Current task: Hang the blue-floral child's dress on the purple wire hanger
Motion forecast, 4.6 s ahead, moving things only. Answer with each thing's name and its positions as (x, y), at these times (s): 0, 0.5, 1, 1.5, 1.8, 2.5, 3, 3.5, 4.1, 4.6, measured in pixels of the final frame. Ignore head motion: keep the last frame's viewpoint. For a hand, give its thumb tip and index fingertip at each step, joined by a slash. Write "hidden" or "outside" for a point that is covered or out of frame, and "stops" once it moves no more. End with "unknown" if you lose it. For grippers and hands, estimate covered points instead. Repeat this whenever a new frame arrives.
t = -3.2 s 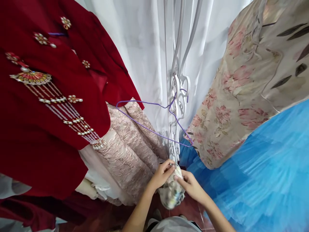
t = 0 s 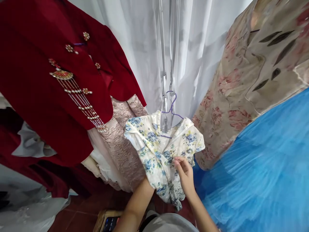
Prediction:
blue-floral child's dress: (163, 153) (160, 142) (162, 145) (167, 151) (173, 149) (168, 153) (159, 143) (164, 156) (190, 202) (197, 186)
right hand: (176, 162)/(174, 160) (158, 150)/(160, 156) (158, 157)/(161, 161) (165, 168)/(168, 174) (171, 150)/(174, 160) (171, 122)/(171, 126) (163, 143)/(166, 148) (165, 165)/(166, 168) (200, 173)/(199, 175) (221, 156)/(222, 153)

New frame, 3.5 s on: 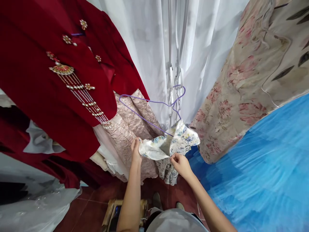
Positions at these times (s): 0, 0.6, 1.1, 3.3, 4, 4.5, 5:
blue-floral child's dress: (170, 151) (198, 196) (207, 181) (184, 150) (195, 163) (163, 149) (171, 144)
purple wire hanger: (160, 114) (160, 114) (160, 114) (182, 110) (175, 125) (174, 118) (174, 112)
left hand: (139, 138)/(141, 140) (190, 190)/(188, 181) (161, 158)/(164, 159) (144, 122)/(145, 117) (166, 126)/(168, 128) unknown
right hand: (172, 160)/(172, 163) (209, 168)/(208, 170) (232, 151)/(232, 148) (222, 121)/(206, 120) (222, 171)/(209, 170) (183, 173)/(176, 169) (175, 154)/(175, 155)

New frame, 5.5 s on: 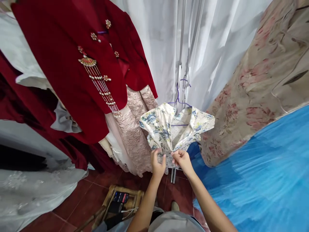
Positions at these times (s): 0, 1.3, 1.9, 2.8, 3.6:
blue-floral child's dress: (173, 137) (175, 127) (179, 135) (197, 171) (164, 126)
purple wire hanger: (178, 111) (178, 111) (178, 111) (178, 111) (172, 104)
left hand: (164, 154)/(161, 149) (160, 99)/(162, 101) (149, 136)/(151, 137) (171, 164)/(166, 168) (142, 87)/(144, 88)
right hand: (170, 152)/(173, 157) (173, 126)/(175, 132) (173, 147)/(177, 141) (217, 131)/(220, 132) (187, 118)/(192, 125)

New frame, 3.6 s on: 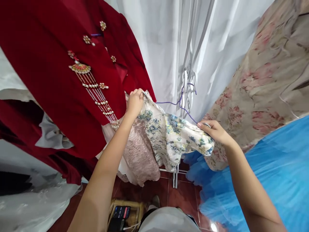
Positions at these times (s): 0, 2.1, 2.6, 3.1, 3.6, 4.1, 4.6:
blue-floral child's dress: (170, 135) (187, 188) (170, 154) (167, 141) (171, 139) (180, 145) (187, 153)
purple wire hanger: (176, 111) hidden hidden (188, 116) stops
right hand: (196, 126)/(200, 132) (194, 144)/(183, 146) (189, 166)/(184, 162) (177, 150)/(178, 147) (172, 149)/(174, 157) (186, 155)/(186, 164) (191, 118)/(189, 124)

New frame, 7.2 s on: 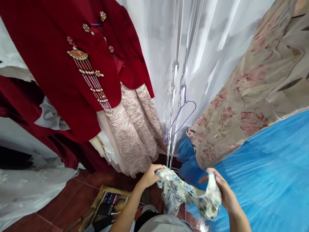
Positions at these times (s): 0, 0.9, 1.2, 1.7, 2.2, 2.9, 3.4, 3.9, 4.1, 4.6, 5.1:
blue-floral child's dress: (186, 192) (161, 157) (162, 154) (164, 153) (167, 161) (166, 156) (165, 141) (170, 141) (177, 145) (186, 152) (185, 146)
purple wire hanger: (182, 116) (182, 116) (182, 116) (186, 116) (184, 115) (183, 117) (188, 120) (186, 120) (185, 120) (185, 118) (186, 117)
left hand: (159, 176)/(163, 176) (142, 129)/(139, 125) (145, 130)/(143, 128) (150, 124)/(147, 126) (150, 126)/(146, 130) (151, 122)/(147, 124) (152, 120)/(149, 122) (154, 113)/(154, 115) (158, 112)/(155, 113) (164, 113)/(166, 114) (163, 115)/(165, 114)
right hand: (214, 178)/(204, 173) (193, 169)/(193, 175) (191, 169)/(192, 176) (189, 165)/(190, 172) (192, 172)/(194, 178) (201, 156)/(198, 159) (217, 125)/(234, 121) (222, 137)/(221, 132) (221, 136)/(219, 139) (220, 133)/(232, 146) (231, 125)/(245, 140)

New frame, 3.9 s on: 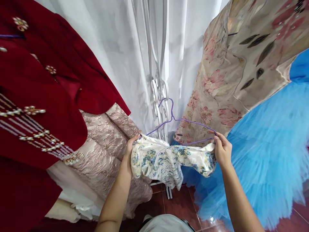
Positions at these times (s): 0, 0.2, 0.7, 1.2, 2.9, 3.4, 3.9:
blue-floral child's dress: (170, 161) (179, 164) (193, 169) (190, 164) (169, 174) (168, 166) (160, 162)
purple wire hanger: (175, 130) (175, 130) (175, 130) (176, 129) hidden (165, 126) (165, 126)
left hand: (141, 135)/(140, 137) (145, 133)/(141, 134) (153, 133)/(155, 132) (153, 136)/(155, 134) unknown
right hand: (214, 137)/(210, 132) (215, 138)/(212, 140) (216, 138)/(228, 145) (223, 127)/(236, 136) (199, 184)/(196, 187) (196, 178)/(194, 171) (177, 165)/(179, 170)

